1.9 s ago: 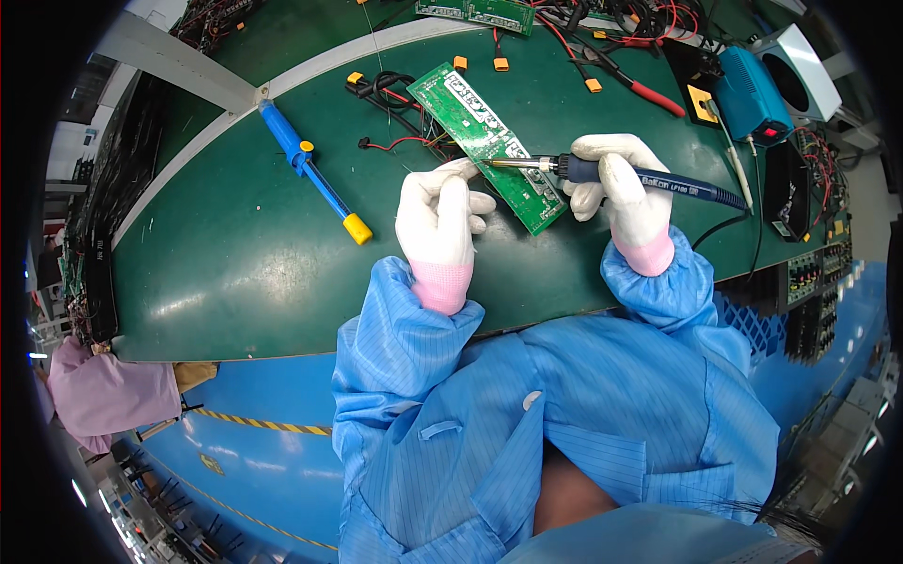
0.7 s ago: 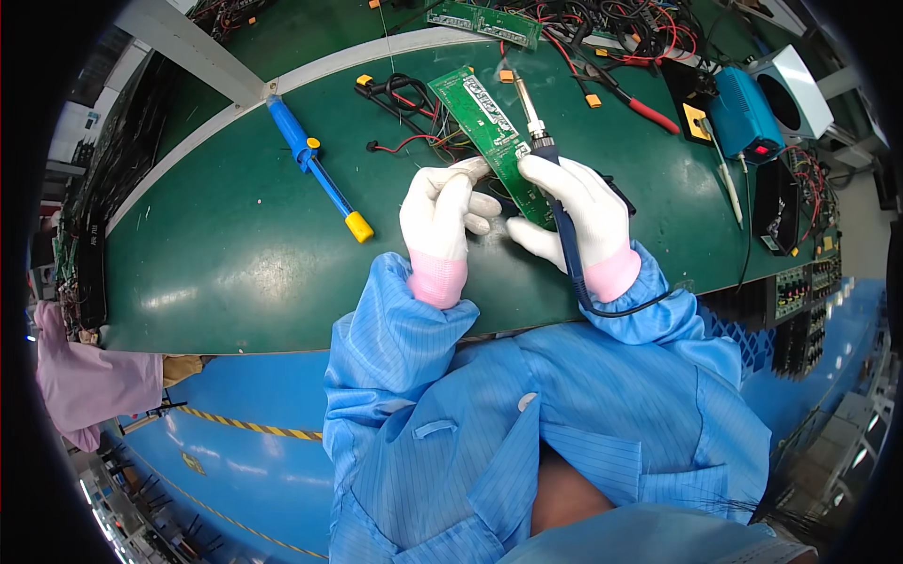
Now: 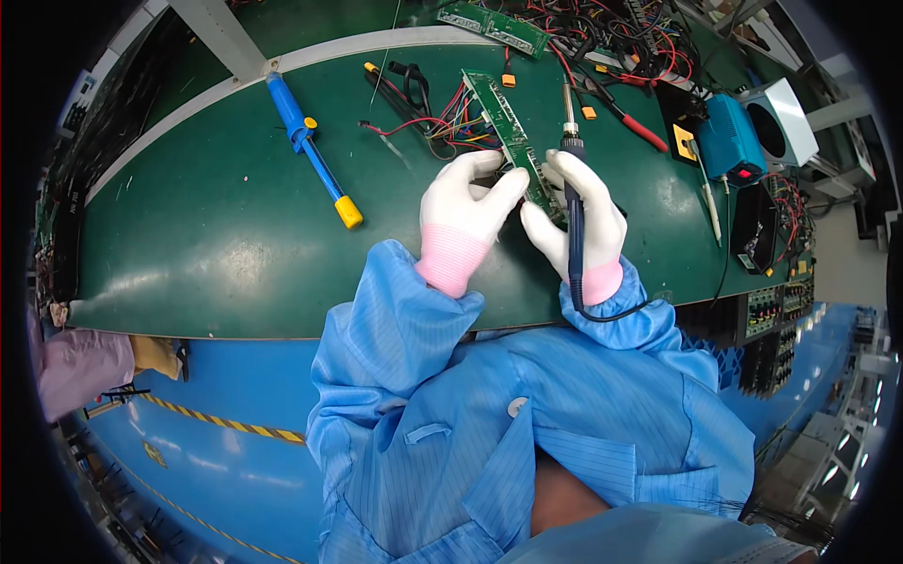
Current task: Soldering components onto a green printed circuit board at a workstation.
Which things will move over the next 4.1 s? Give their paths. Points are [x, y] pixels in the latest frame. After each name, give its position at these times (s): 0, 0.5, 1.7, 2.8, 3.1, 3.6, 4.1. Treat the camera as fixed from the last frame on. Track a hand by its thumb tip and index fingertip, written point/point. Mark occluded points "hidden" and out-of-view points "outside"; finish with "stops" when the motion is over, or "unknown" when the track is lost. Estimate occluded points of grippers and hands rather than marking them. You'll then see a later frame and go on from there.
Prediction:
green circuit board with attached wires: [511, 141] [487, 157] [474, 158] stops
dark blue soldering iron: [574, 169] [547, 184] [566, 202] [565, 198] [566, 198] [565, 196] [597, 175]
left hand: [513, 186]/[493, 159] [483, 196]/[475, 175] [468, 197]/[459, 175] stops
right hand: [533, 209]/[562, 155] [511, 234]/[539, 177] [561, 197]/[550, 175] [555, 197]/[545, 175] [557, 197]/[548, 174] [554, 199]/[545, 173] [595, 173]/[584, 150]

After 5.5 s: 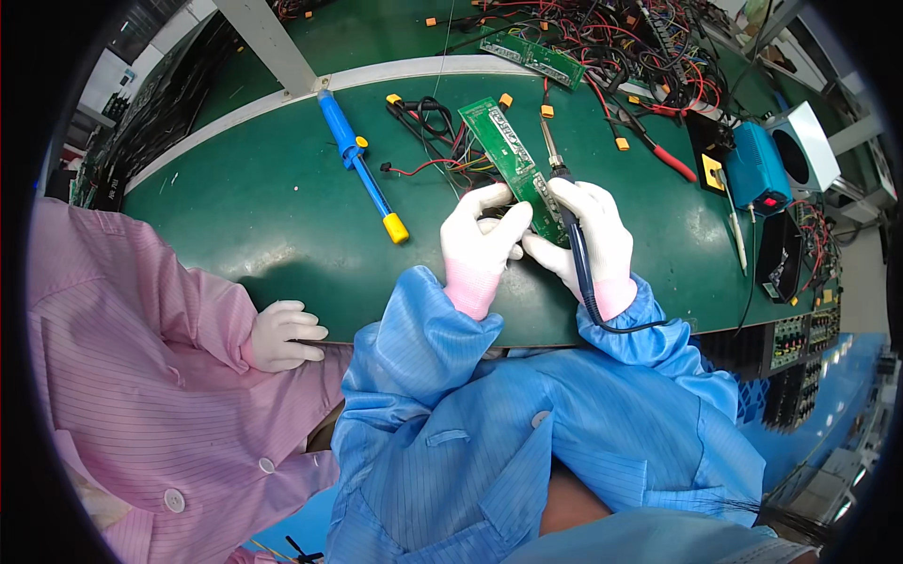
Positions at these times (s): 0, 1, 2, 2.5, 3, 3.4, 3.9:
green circuit board with attached wires: [516, 169] [516, 183] [534, 193] stops
dark blue soldering iron: [567, 200] [564, 216] [592, 173] [594, 171] [600, 170] stops
left hand: [523, 215]/[509, 196] [489, 163]/[470, 142] [499, 170]/[486, 146] stops
right hand: [541, 237]/[561, 186] [538, 252]/[559, 205] [588, 167]/[576, 147] stops

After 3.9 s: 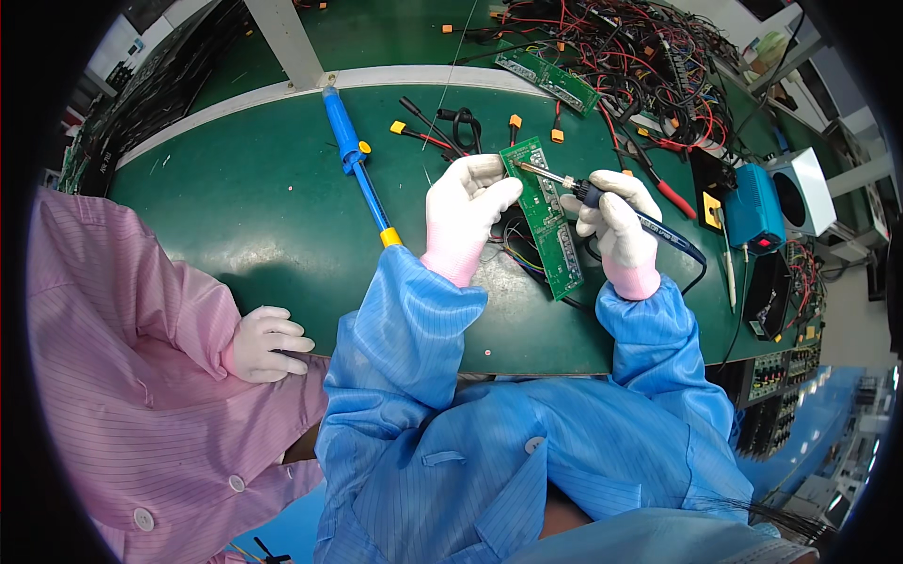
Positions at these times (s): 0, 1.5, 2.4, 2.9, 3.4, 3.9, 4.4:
green circuit board with attached wires: [545, 217] [535, 190] [621, 197] [585, 224] stops
dark blue soldering iron: [611, 203] [606, 200] [654, 197] [624, 229] [634, 221] stops
left hand: [510, 190]/[502, 166] [509, 186]/[488, 160] [599, 225]/[573, 169] [561, 247]/[557, 170] stops
right hand: [603, 198]/[593, 175] [588, 212]/[599, 177] [603, 216]/[657, 174] [594, 251]/[617, 204] [593, 246]/[624, 197] [589, 245]/[621, 195] [587, 242]/[618, 192]

